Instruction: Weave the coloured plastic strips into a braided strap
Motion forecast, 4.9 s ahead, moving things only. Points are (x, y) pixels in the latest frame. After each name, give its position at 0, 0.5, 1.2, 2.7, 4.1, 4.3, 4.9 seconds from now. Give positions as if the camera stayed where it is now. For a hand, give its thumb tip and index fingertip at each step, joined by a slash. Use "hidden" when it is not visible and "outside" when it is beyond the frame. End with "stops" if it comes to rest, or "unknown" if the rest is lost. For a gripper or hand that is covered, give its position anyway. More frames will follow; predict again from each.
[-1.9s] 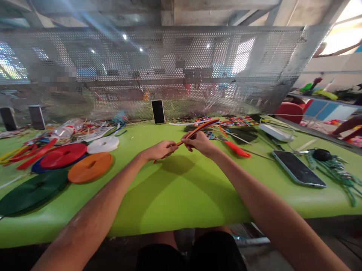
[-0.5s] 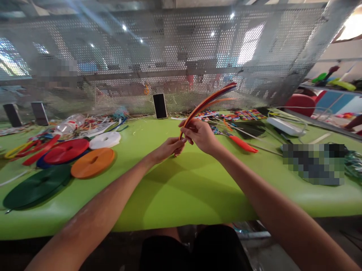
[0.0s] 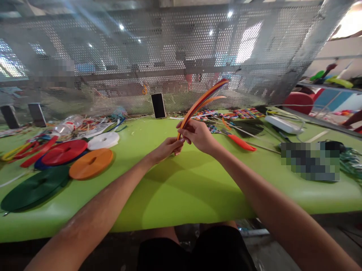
bundle of orange and multicoloured plastic strips: (193, 110) (191, 113) (196, 123) (199, 132) (199, 133) (196, 136) (189, 135)
left hand: (186, 140)/(181, 148) (187, 142)/(181, 149) (188, 144)/(179, 151) (180, 148)/(176, 154) (180, 134)/(179, 146) (180, 134)/(175, 148) (175, 128)/(170, 145)
right hand: (176, 131)/(179, 130) (176, 132)/(180, 134) (192, 130)/(186, 126) (176, 139)/(188, 144) (176, 132)/(184, 141) (175, 136)/(183, 144) (181, 128)/(191, 138)

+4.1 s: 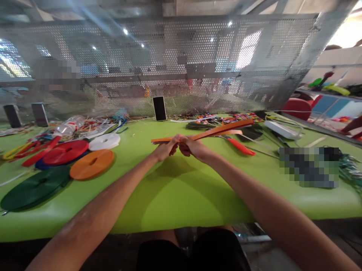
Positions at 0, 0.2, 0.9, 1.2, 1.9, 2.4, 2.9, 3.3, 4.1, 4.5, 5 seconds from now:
bundle of orange and multicoloured plastic strips: (199, 136) (196, 140) (189, 138) (185, 141) (182, 140) (179, 141) (178, 144) (176, 144) (178, 151) stops
left hand: (181, 137)/(179, 149) (181, 137)/(175, 151) (176, 132)/(170, 148) (182, 136)/(176, 151) (180, 133)/(171, 146) (175, 132)/(172, 142) (191, 146)/(192, 144) (188, 138)/(191, 144) (193, 156)/(188, 160) (192, 154)/(183, 159) (191, 151)/(180, 158)
right hand: (177, 135)/(185, 144) (176, 139)/(183, 147) (182, 131)/(191, 141) (179, 133)/(186, 143) (185, 130)/(191, 140) (186, 137)/(191, 145) unknown

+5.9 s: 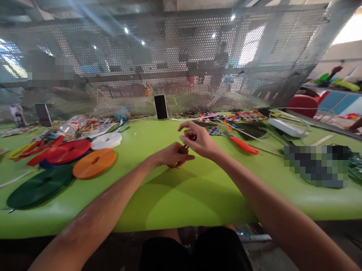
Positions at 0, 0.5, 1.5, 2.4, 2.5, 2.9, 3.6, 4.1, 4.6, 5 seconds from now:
bundle of orange and multicoloured plastic strips: (181, 151) (180, 152) (180, 151) (177, 149) (177, 150) (176, 152) (178, 159) (185, 146) (186, 144) (189, 143)
left hand: (195, 158)/(183, 160) (196, 152)/(188, 157) (192, 146)/(184, 154) (190, 141)/(178, 154) (190, 141)/(178, 154) (190, 144)/(181, 155) (195, 160)/(173, 161) (195, 148)/(185, 154) (191, 143)/(182, 154) (192, 143)/(188, 152)
right hand: (180, 138)/(178, 137) (179, 136)/(187, 144) (178, 138)/(178, 135) (177, 143)/(177, 137) (177, 143)/(177, 137) (179, 136)/(184, 138) (173, 145)/(189, 152) (183, 128)/(197, 139) (183, 130)/(195, 141) (182, 131)/(194, 141)

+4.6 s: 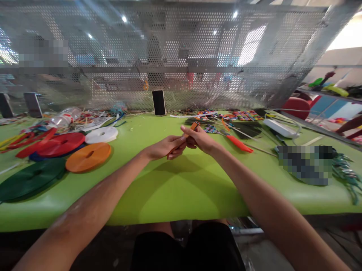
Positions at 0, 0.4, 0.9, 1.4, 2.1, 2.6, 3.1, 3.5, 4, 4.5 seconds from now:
bundle of orange and multicoloured plastic strips: (183, 141) (185, 140) (187, 136) (188, 135) (189, 134) (188, 135) (176, 151) (179, 149) (175, 150) (167, 144)
left hand: (188, 139)/(179, 150) (189, 140)/(185, 148) (188, 138)/(181, 145) (187, 138)/(183, 146) (186, 137)/(181, 144) (186, 137)/(182, 144) (187, 136)/(188, 125) (180, 122)/(182, 126) (177, 125)/(178, 125) (164, 120)/(164, 117)
right hand: (180, 126)/(192, 138) (179, 127)/(191, 138) (180, 127)/(192, 137) (177, 130)/(187, 142) (177, 131)/(188, 142) (177, 131)/(186, 140) (168, 156)/(177, 157) (167, 160)/(182, 156) (163, 159)/(174, 158) (157, 156)/(168, 155)

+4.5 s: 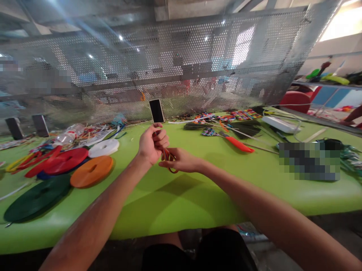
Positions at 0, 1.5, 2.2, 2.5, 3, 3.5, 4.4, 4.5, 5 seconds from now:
bundle of orange and multicoloured plastic strips: (166, 152) (169, 148) (169, 149) (174, 143) (178, 145) (181, 146) (175, 143) stops
left hand: (161, 130)/(160, 127) (162, 127)/(162, 126) (162, 124)/(164, 123) (164, 123)/(168, 124) (175, 137)/(177, 137) (178, 141)/(183, 139) (175, 134)/(179, 138) (175, 133)/(179, 138) (176, 134)/(184, 132)
right hand: (157, 165)/(168, 163) (165, 145)/(169, 153) (168, 150)/(169, 153) (173, 143)/(174, 146) (174, 144)/(173, 144) (177, 146)/(177, 146) (175, 141)/(172, 147) (173, 142)/(172, 149) (169, 142)/(171, 151)

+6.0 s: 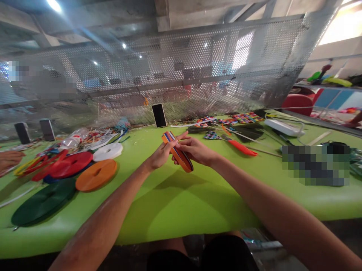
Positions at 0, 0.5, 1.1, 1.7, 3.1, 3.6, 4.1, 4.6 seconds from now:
left hand: (180, 140)/(189, 135) (181, 141)/(192, 139) (182, 142)/(192, 142) (180, 138)/(188, 133) (181, 140)/(188, 134) (183, 144)/(190, 137) (186, 149)/(194, 141) (185, 144)/(193, 138)
right hand: (176, 146)/(172, 150) (177, 147)/(174, 151) (176, 151)/(175, 156) (174, 150)/(175, 153) (175, 146)/(171, 150) (174, 153)/(175, 159) (175, 158)/(176, 162) (176, 156)/(178, 153)

